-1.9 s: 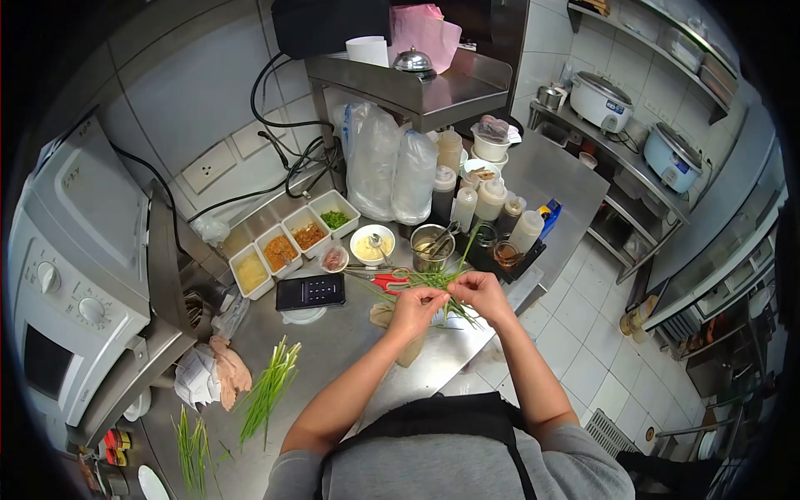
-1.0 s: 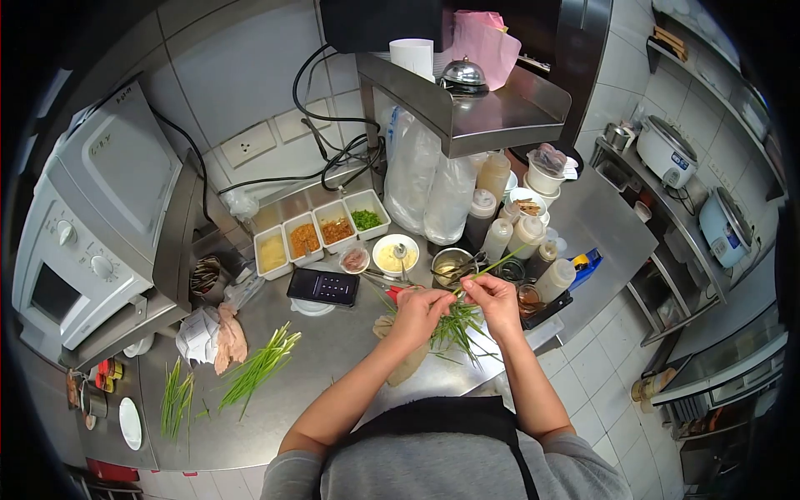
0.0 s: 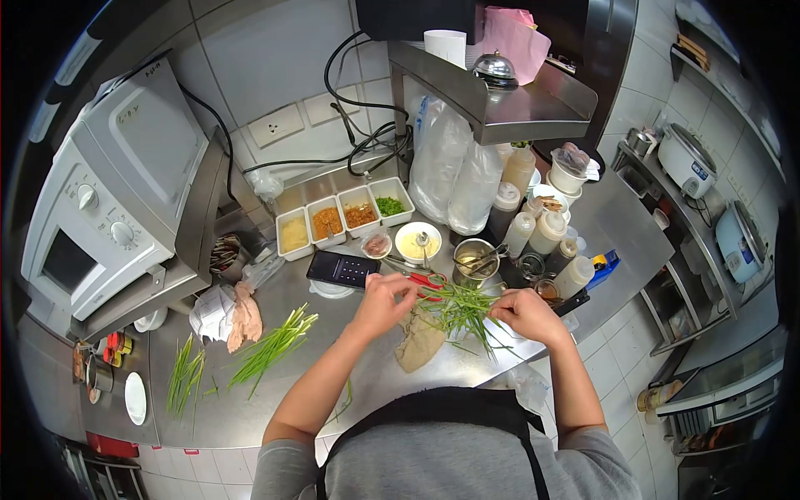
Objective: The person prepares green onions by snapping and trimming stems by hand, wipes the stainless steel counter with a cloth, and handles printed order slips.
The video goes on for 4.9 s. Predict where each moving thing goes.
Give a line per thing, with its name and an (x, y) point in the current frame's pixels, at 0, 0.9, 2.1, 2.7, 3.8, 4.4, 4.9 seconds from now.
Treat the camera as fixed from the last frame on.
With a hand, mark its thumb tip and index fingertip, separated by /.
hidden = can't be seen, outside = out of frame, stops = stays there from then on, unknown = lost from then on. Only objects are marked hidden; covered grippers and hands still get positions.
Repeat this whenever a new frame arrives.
printed order slip: hidden hidden hidden hidden (240, 122) (198, 242) (173, 225)
single green onion stalk: (410, 275) (301, 329) hidden hidden hidden hidden hidden
left hand: (413, 293)/(414, 289) (299, 347)/(299, 340) (309, 395)/(288, 369) (327, 364)/(324, 339) (220, 194)/(296, 148) (142, 200)/(186, 167) (171, 210)/(164, 197)
right hand: (498, 315)/(494, 312) (397, 331)/(393, 321) (447, 301)/(450, 282) outside (281, 116)/(263, 85) (188, 226)/(195, 155) (205, 232)/(170, 224)

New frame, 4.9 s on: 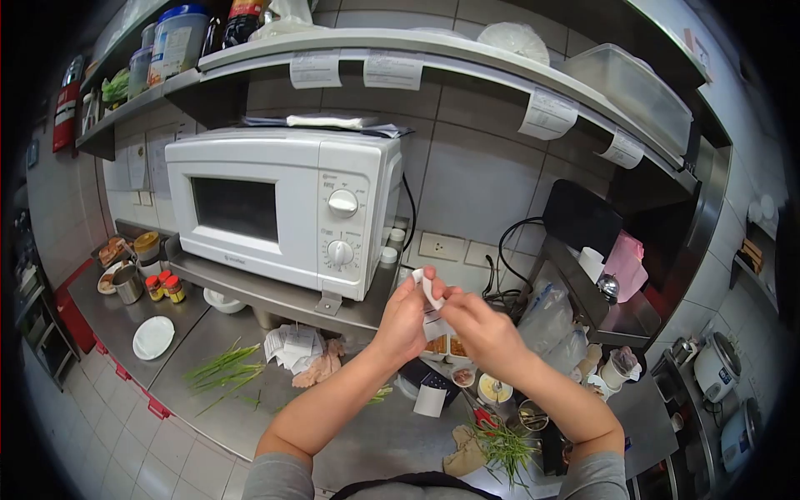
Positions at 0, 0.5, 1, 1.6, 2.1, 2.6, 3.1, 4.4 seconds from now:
printed order slip: (429, 297) (484, 100) (494, 98) (504, 95) (504, 95) (504, 95) (504, 95) hidden
printed order slip: (430, 400) (430, 400) (430, 400) (435, 397) (401, 399) (495, 420) outside hidden
left hand: (428, 285)/(434, 275) (406, 277)/(435, 266) (431, 367)/(434, 366) (426, 406)/(421, 398) (397, 405)/(391, 397) (484, 428)/(493, 411) outside unknown
right hand: (459, 321)/(449, 303) (498, 120)/(490, 102) (516, 196)/(518, 162) (614, 346)/(605, 339) (608, 301)/(604, 296) (574, 402)/(584, 388) outside unknown

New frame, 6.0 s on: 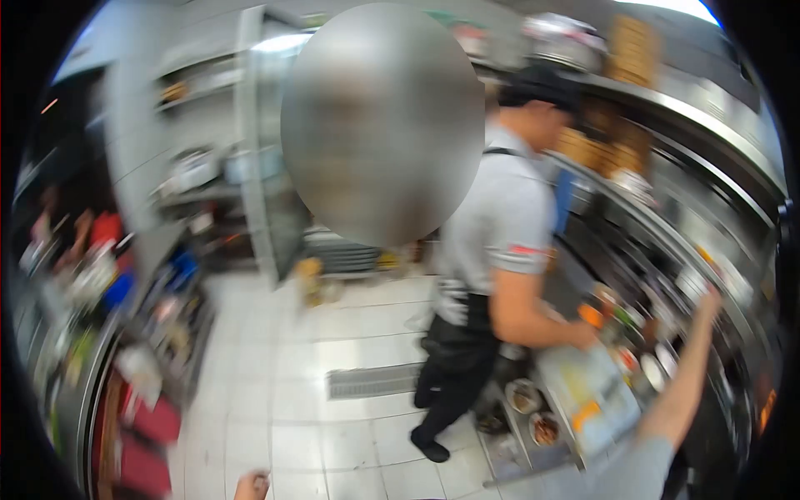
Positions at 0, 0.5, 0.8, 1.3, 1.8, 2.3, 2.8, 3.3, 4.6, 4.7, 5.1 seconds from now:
left hand: (267, 481)/(265, 475) outside outside unknown
right hand: (705, 298)/(707, 283) (350, 413)/(340, 376) (169, 424)/(165, 393) (88, 393)/(88, 386) (74, 436)/(70, 415) unknown

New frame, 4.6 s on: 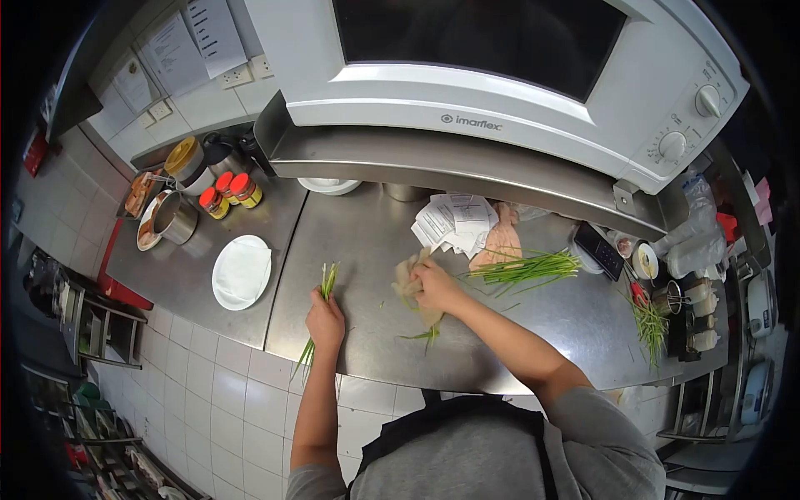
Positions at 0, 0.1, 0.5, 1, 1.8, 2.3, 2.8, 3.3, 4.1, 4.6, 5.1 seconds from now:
tan wiping cloth: (412, 282) (418, 287) (395, 288) (556, 348) (705, 304) (574, 328) (427, 286) (375, 284) (619, 325) (626, 330) (633, 335)
bunch of untrimmed green onions: (320, 316) (320, 316) (321, 313) (317, 307) (315, 311) (296, 317) (280, 353) (152, 323) hidden hidden hidden
left hand: (331, 295)/(321, 289) (331, 295)/(321, 289) (332, 295)/(323, 288) (330, 295)/(320, 287) (326, 288)/(315, 282) (305, 298)/(295, 293) (291, 337)/(285, 332) (167, 303)/(157, 262) (64, 139)/(68, 184) unknown
right hand: (416, 285)/(412, 273) (414, 276)/(408, 267) (388, 323)/(394, 291) (563, 372)/(565, 348) (726, 297)/(718, 293) (595, 284)/(582, 283) (411, 292)/(416, 266) (360, 304)/(361, 279) (610, 336)/(614, 318) unknown

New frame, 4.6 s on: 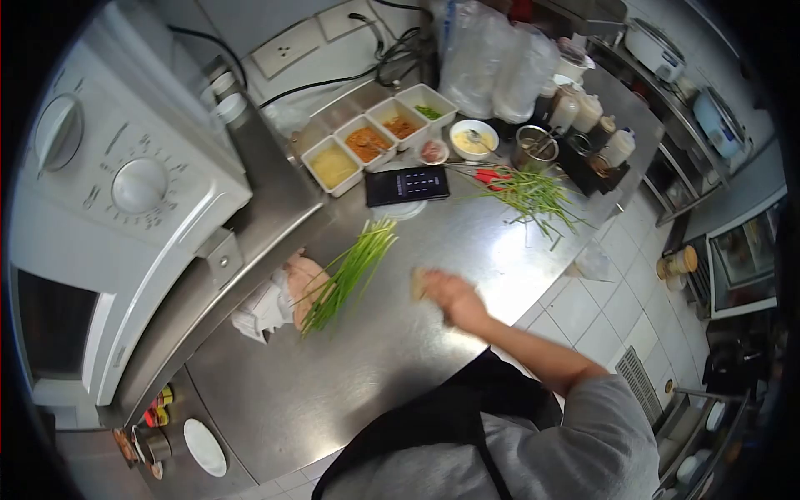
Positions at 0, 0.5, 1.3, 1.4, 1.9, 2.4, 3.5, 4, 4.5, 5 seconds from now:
tan wiping cloth: (494, 241) (504, 239) (560, 232) stops
bunch of untrimmed green onions: hidden hidden (526, 228) (525, 225) (541, 212) (504, 241) (506, 263) stops
single green onion stalk: hidden hidden hidden hidden hidden (550, 193) (554, 180) (563, 178) (568, 182) (552, 154)

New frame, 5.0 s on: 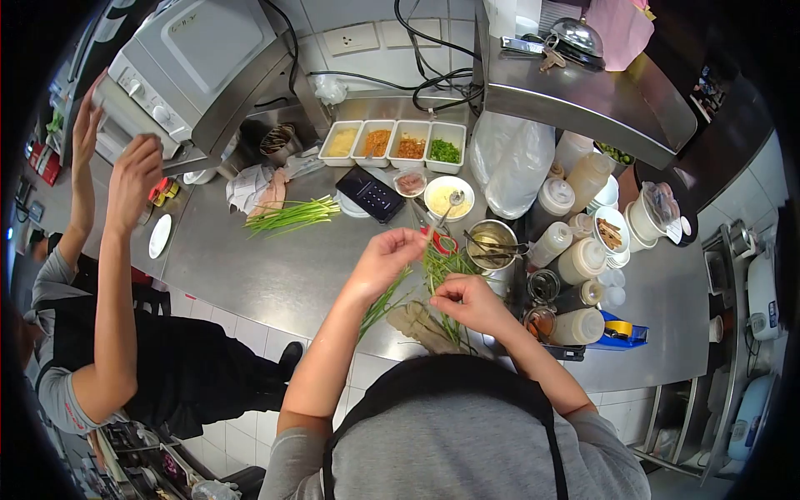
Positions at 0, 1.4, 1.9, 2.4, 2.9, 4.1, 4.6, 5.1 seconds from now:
tan wiping cloth: (421, 326) (421, 326) (421, 326) (400, 315) (417, 314) (386, 312) stops
bunch of trimmed green onions: (294, 215) (294, 215) (294, 215) (289, 214) (276, 215) stops
single green onion stalk: (426, 245) (453, 300) (361, 249) hidden hidden hidden hidden hidden
left hand: (425, 247)/(424, 246) (437, 281)/(445, 288) (350, 256)/(355, 255) (308, 219)/(308, 195) (366, 277)/(361, 273) (379, 278)/(383, 275) (373, 278)/(376, 280) (379, 282)/(382, 281)
right hand: (433, 301)/(438, 301) (450, 302)/(449, 298) (376, 271)/(376, 253) (398, 313)/(404, 298) (423, 306)/(422, 297) (391, 274)/(393, 273) (444, 278)/(459, 254) (441, 249)/(440, 250)

